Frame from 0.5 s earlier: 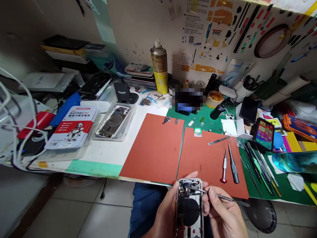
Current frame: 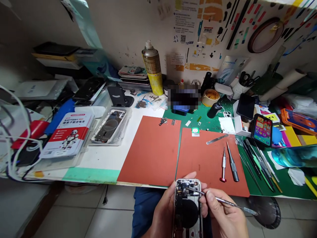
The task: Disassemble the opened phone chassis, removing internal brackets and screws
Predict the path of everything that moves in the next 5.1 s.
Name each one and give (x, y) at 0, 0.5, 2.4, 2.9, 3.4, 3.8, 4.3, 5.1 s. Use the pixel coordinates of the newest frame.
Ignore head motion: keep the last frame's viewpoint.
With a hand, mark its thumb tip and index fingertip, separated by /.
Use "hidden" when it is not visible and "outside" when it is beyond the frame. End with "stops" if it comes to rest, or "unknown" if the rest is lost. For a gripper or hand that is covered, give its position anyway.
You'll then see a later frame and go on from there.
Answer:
left hand: (177, 180)/(192, 174) (177, 183)/(189, 175) (183, 189)/(186, 181) (183, 190)/(186, 182) (183, 190)/(188, 183) (184, 189)/(188, 182) stops

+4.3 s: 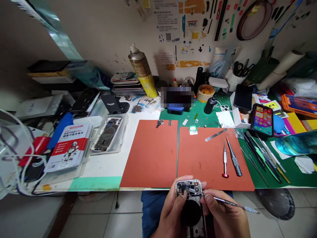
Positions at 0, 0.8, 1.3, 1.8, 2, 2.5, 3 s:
opened white phone chassis: (190, 212) (191, 211) (189, 210) (182, 207) (181, 208) (178, 207) (173, 201)
double-ended metal pry tool: (227, 202) (225, 200) (220, 196) (187, 211) (183, 208) (177, 216) (173, 219)
left hand: (183, 189)/(189, 181) (185, 188)/(190, 179) (185, 194)/(188, 179) (169, 183)/(181, 168) (168, 187)/(180, 171) (164, 186)/(178, 170) (156, 180)/(168, 165)
right hand: (206, 193)/(202, 197) (207, 192)/(203, 198) (209, 193)/(208, 200) (183, 202)/(182, 194) (179, 200)/(179, 190) (182, 200)/(179, 191) (185, 194)/(181, 184)

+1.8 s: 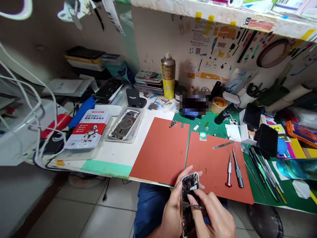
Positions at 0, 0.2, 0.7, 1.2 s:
opened white phone chassis: (191, 204) (190, 204) (187, 202) (182, 197)
double-ended metal pry tool: (197, 207) (193, 204) (187, 210) (186, 210)
left hand: (182, 180)/(190, 169) (180, 182)/(190, 171) (177, 181)/(188, 169) (169, 174)/(178, 163)
right hand: (193, 199)/(193, 192) (189, 196)/(190, 187) (192, 197)/(190, 188) (197, 191)/(195, 181)

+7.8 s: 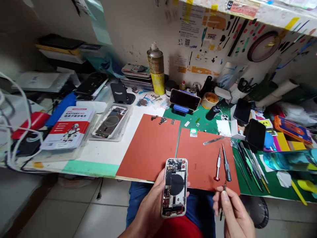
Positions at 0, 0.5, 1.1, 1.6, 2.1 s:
opened white phone chassis: (175, 188) (177, 196) (175, 195) (151, 178) (159, 163)
double-ended metal pry tool: (222, 202) (225, 179) (205, 173) (204, 169) (204, 166)
left hand: (169, 179)/(171, 166) (170, 173)/(192, 182) (170, 175)/(187, 179) (162, 171)/(167, 160) (158, 176)/(168, 152)
right hand: (224, 196)/(217, 192) (221, 188)/(221, 183) (205, 180)/(203, 178) unknown

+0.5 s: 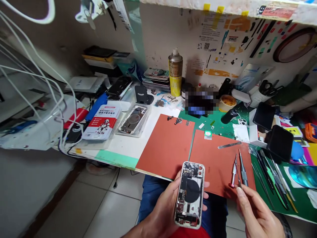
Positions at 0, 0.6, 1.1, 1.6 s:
opened white phone chassis: (190, 195) (187, 193) (165, 174) (172, 161)
double-ended metal pry tool: (240, 185) (218, 177) (217, 173) (216, 169)
left hand: (183, 172)/(204, 183) (183, 174)/(199, 180) (177, 169)/(180, 159) (171, 173)/(180, 151)
right hand: (236, 194)/(235, 189) (218, 183)/(216, 181) unknown

